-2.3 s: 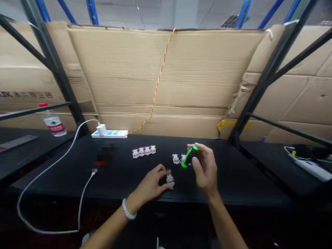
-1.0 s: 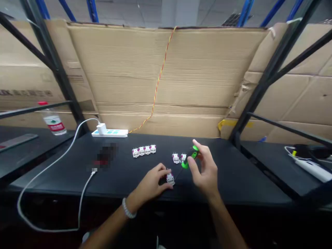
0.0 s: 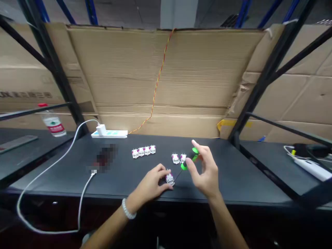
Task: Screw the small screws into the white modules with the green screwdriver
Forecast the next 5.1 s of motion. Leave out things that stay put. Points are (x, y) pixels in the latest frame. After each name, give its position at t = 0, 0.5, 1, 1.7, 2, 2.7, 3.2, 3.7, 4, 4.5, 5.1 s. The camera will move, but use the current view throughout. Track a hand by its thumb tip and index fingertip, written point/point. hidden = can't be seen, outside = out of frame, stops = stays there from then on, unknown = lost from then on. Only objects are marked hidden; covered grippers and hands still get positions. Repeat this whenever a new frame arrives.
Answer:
green and black screwdriver: (187, 161) (186, 161) (187, 161) (189, 160) (192, 158) (196, 157) (198, 157) (199, 158) (198, 157) (196, 155) (186, 158)
small white and pink module: (170, 179) (170, 179) (170, 179) (169, 179) (170, 179) (170, 176) (166, 172) (166, 169) (165, 171) (164, 174) (167, 177)
left hand: (173, 189)/(173, 174) (173, 188)/(173, 174) (173, 188)/(173, 174) (173, 187)/(173, 173) (171, 186)/(175, 173) (170, 181)/(173, 185) (167, 177)/(169, 180) (167, 175)/(168, 178) (171, 178)/(173, 181) (165, 181)/(171, 168) (167, 181)/(170, 173)
right hand: (188, 158)/(192, 142) (184, 159)/(191, 147) (187, 159)/(190, 144) (188, 157)/(192, 141) (192, 155)/(195, 140) (196, 153)/(199, 140) (197, 153)/(200, 141) (198, 153)/(201, 141) (197, 154)/(201, 142) (196, 152)/(200, 141) (189, 151)/(192, 143)

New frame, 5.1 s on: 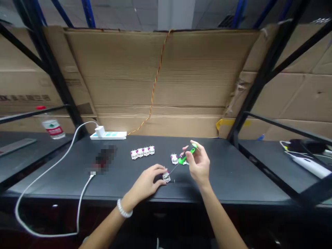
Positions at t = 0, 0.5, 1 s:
right hand: (187, 151)/(190, 142) (183, 153)/(187, 143) (179, 159)/(183, 145)

